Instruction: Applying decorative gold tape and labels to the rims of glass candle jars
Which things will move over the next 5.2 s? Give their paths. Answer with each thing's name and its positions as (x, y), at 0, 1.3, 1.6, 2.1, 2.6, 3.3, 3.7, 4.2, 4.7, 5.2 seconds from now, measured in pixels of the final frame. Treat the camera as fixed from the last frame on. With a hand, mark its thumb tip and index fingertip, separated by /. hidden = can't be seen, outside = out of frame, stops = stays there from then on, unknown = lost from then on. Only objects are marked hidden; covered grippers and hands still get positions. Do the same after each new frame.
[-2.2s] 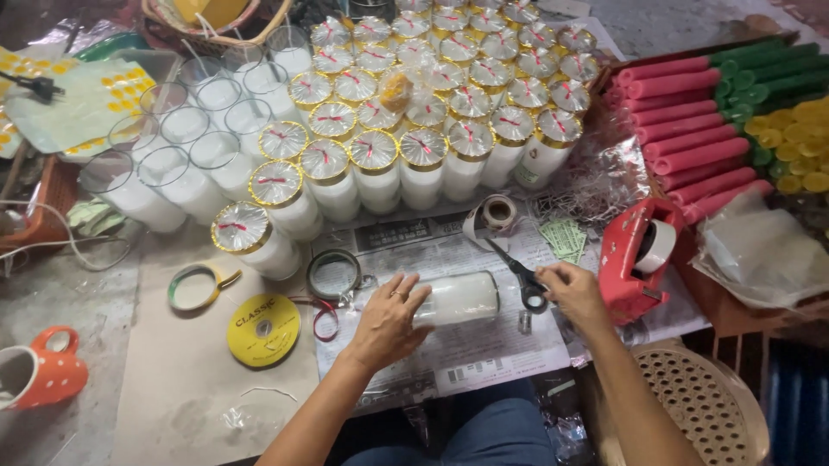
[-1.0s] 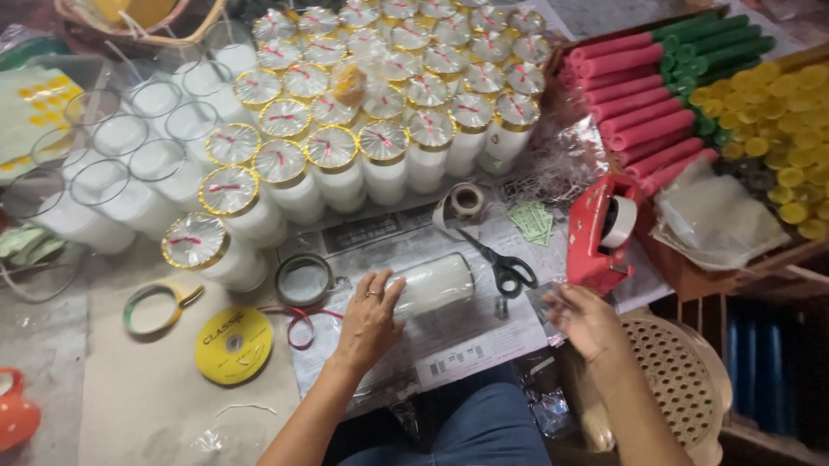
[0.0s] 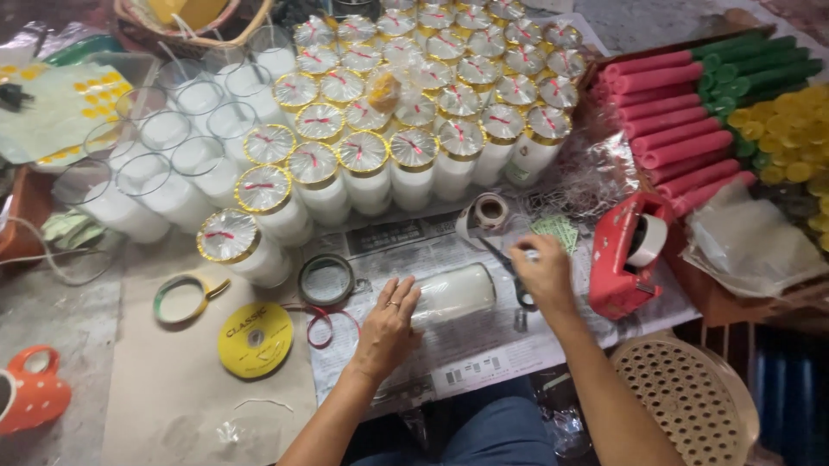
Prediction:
left hand: (415, 333)/(417, 292) (420, 331)/(417, 290) (420, 333)/(406, 287) (417, 335)/(398, 281) (477, 281)/(458, 263) (446, 329)/(426, 260) (438, 260)/(446, 242) (427, 295)/(440, 297) (435, 260)/(435, 245) (439, 284)/(452, 265)
right hand: (512, 253)/(517, 247) (498, 306)/(496, 297) (420, 306)/(421, 296) (415, 272)/(417, 262) (458, 318)/(455, 315) (428, 324)/(469, 271) (441, 315)/(451, 267) (464, 316)/(474, 274) (447, 310)/(449, 276) (445, 286)/(442, 279)

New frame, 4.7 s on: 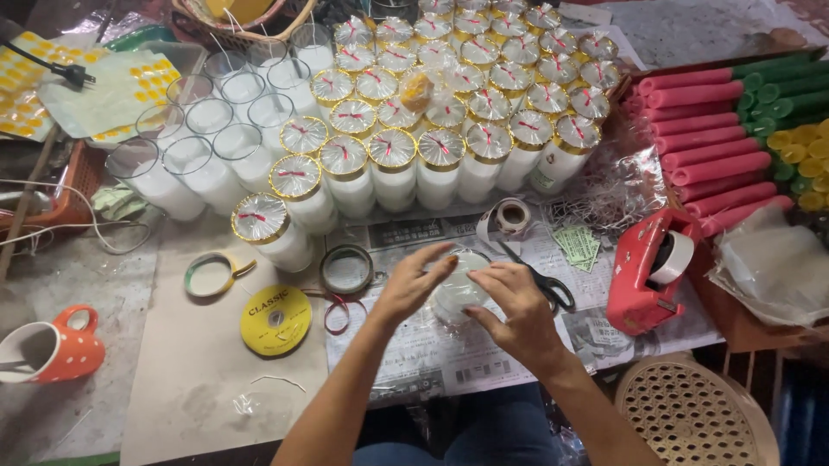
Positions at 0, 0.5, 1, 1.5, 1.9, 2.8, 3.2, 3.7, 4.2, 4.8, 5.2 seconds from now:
left hand: (455, 258)/(455, 244) (457, 282)/(471, 264) (471, 284)/(467, 268) (472, 286)/(466, 272) (471, 282)/(465, 271) (463, 281)/(463, 278) (462, 281)/(460, 278) (463, 280)/(462, 277) (464, 279)/(461, 276) (442, 283)/(444, 261) (433, 313)/(491, 335)
right hand: (463, 308)/(468, 275) (463, 284)/(461, 277) (643, 277)/(643, 273) (681, 289)/(681, 292) (604, 319)/(604, 324) (466, 268)/(482, 242) (645, 268)/(643, 268) (684, 291)/(686, 292) (571, 309)/(568, 306) (456, 285)/(467, 228) (463, 258)/(455, 266)

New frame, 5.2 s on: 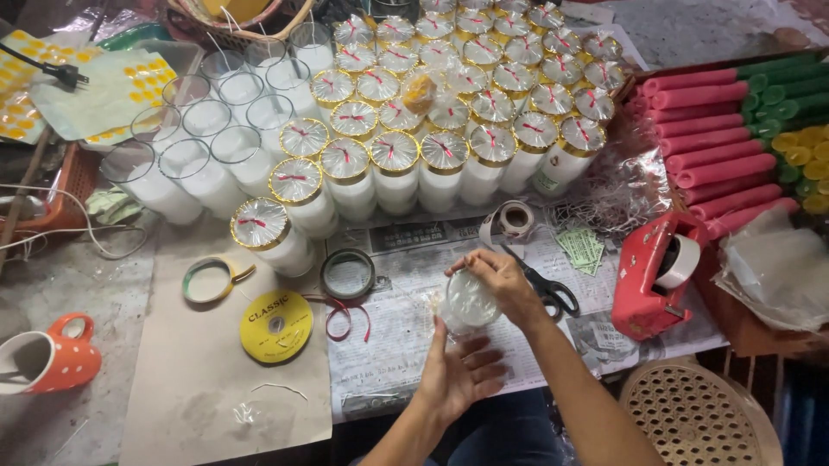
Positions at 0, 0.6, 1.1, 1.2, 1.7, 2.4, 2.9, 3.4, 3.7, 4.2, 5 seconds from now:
white glass candle jar in clear wrap: (468, 303) (473, 286) (464, 290) (467, 290) (468, 287) (468, 287) (468, 287) (468, 287) (468, 287) (468, 287) (454, 306)
thin silver twist tie: hidden hidden hidden hidden hidden hidden (719, 80) (631, 170) (568, 235) (528, 263) hidden
left hand: (434, 318)/(492, 339) (497, 320)/(460, 250) (469, 302)/(453, 246) (469, 286)/(468, 252) (473, 248)/(477, 240) (398, 277)/(400, 269) (389, 276)/(387, 260) (489, 261)/(501, 253) (566, 244)/(573, 233) (525, 239)/(521, 218) (474, 284)/(471, 280)
right hand: (464, 262)/(456, 271) (482, 304)/(501, 243) (522, 302)/(534, 233) (468, 326)/(494, 247) (462, 317)/(451, 274) (600, 180)/(597, 194) (717, 94)/(709, 90) (673, 145)/(656, 149) (571, 254)/(560, 243) (548, 300)/(533, 317) (449, 300)/(461, 292)

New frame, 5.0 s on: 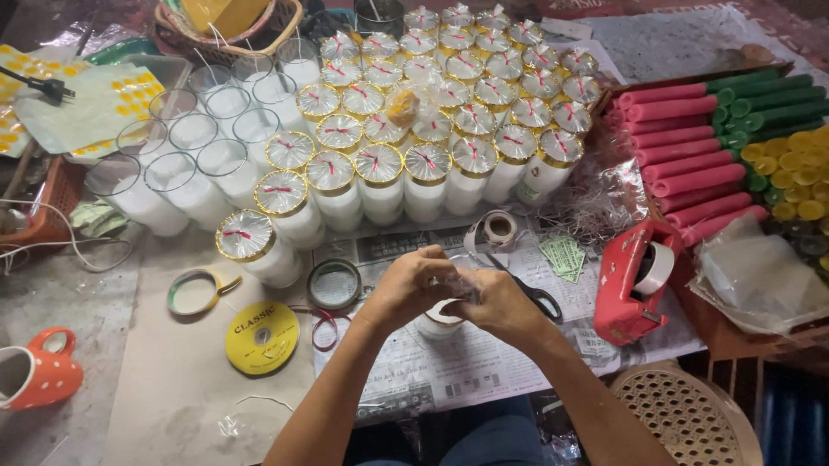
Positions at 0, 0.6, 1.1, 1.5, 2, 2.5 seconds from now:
white glass candle jar in clear wrap: (440, 315) (436, 301) (450, 308) (451, 312) (456, 305) (456, 304)
left hand: (460, 293)/(457, 289) (464, 323)/(435, 270) (470, 300)/(466, 298) stops
right hand: (436, 308)/(447, 300) (435, 297)/(442, 298) (458, 293)/(455, 294) (458, 299)/(461, 301) (461, 276)/(482, 296) (492, 277)/(486, 278)

